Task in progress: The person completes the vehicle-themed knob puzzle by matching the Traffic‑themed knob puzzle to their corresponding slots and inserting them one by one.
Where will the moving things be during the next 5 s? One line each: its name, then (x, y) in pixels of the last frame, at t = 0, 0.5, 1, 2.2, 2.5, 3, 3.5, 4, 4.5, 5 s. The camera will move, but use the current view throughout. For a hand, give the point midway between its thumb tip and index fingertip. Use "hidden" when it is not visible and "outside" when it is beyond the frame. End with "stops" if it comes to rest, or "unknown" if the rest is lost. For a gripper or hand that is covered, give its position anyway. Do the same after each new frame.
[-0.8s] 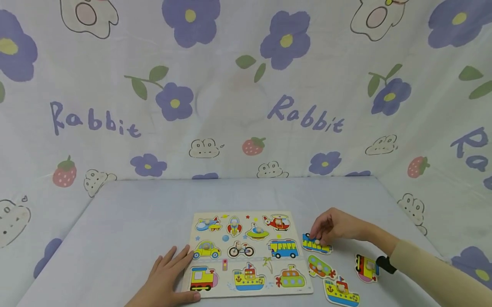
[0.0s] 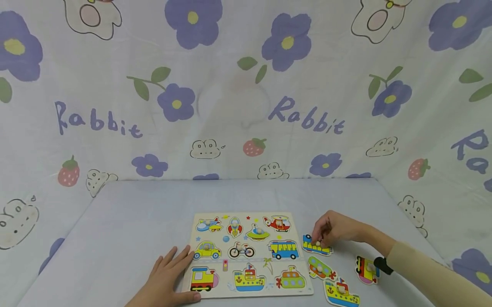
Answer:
blue and yellow bus puzzle piece: (317, 245) (316, 245) (315, 243) (313, 239) (311, 240) (307, 239) (303, 238) (298, 238) (295, 240) (292, 240)
right hand: (314, 235) (314, 235) (314, 233) (312, 231) (309, 230) (305, 230) (303, 228) (299, 228) (295, 230) (291, 230)

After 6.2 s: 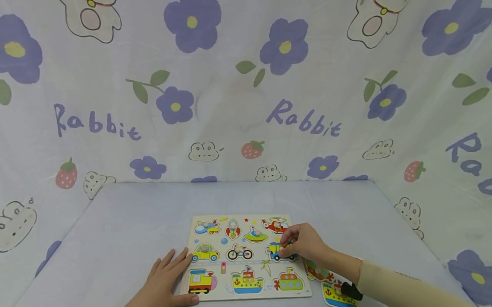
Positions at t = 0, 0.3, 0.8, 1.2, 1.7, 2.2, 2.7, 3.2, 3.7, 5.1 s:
red and yellow train puzzle piece: (363, 273) (363, 273) (363, 273) (363, 273) (363, 273) (363, 273) (363, 273) (363, 273) (364, 272) (355, 263)
right hand: (280, 240) (281, 240) (281, 241) (281, 241) (290, 238) (299, 235) (320, 228) (337, 233) (357, 247) (350, 249)

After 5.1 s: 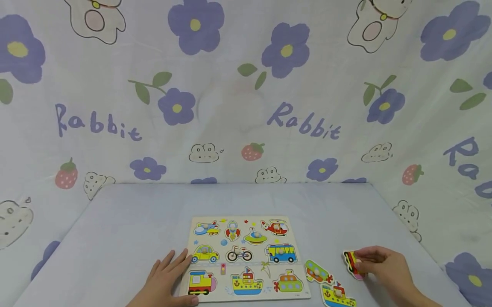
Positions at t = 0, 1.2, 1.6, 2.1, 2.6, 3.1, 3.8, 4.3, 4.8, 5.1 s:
red and yellow train puzzle piece: (354, 264) (339, 248) (303, 242) (253, 238) (220, 262) (206, 279) (201, 283) stops
right hand: (349, 250) (332, 235) (301, 231) (257, 229) (225, 247) (212, 261) (205, 267) stops

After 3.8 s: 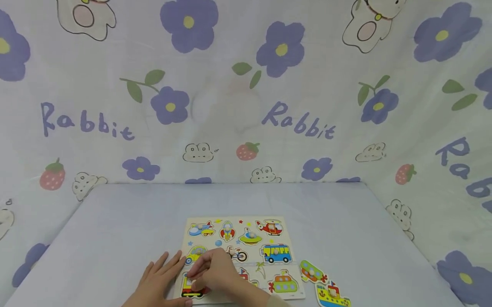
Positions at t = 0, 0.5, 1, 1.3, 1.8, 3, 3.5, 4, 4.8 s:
right hand: (200, 269) (201, 268) (200, 269) (200, 269) (217, 251) (329, 269) (326, 274) (326, 277) (327, 270)

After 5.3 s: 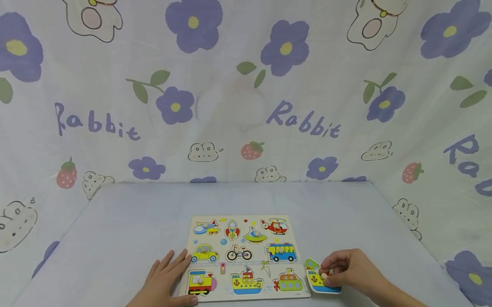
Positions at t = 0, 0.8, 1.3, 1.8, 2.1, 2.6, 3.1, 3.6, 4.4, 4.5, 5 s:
yellow and blue ship puzzle piece: (324, 281) (298, 279) (278, 277) (257, 279) (249, 279) (246, 282) stops
right hand: (319, 263) (295, 261) (277, 260) (258, 263) (251, 262) (248, 265) stops

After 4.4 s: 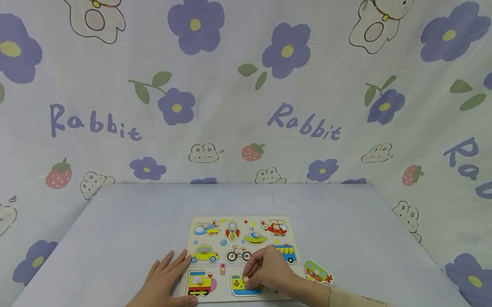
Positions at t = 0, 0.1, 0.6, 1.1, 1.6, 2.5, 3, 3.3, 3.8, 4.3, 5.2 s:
green submarine puzzle piece: (318, 272) (318, 272) (318, 272) (319, 272) (319, 273) (319, 272) (319, 269) (313, 265) (304, 257) (303, 257) hidden
right hand: (249, 268) (249, 268) (249, 268) (273, 263) (312, 260) (313, 263) (312, 258) (308, 252) (302, 244) (299, 245) unknown

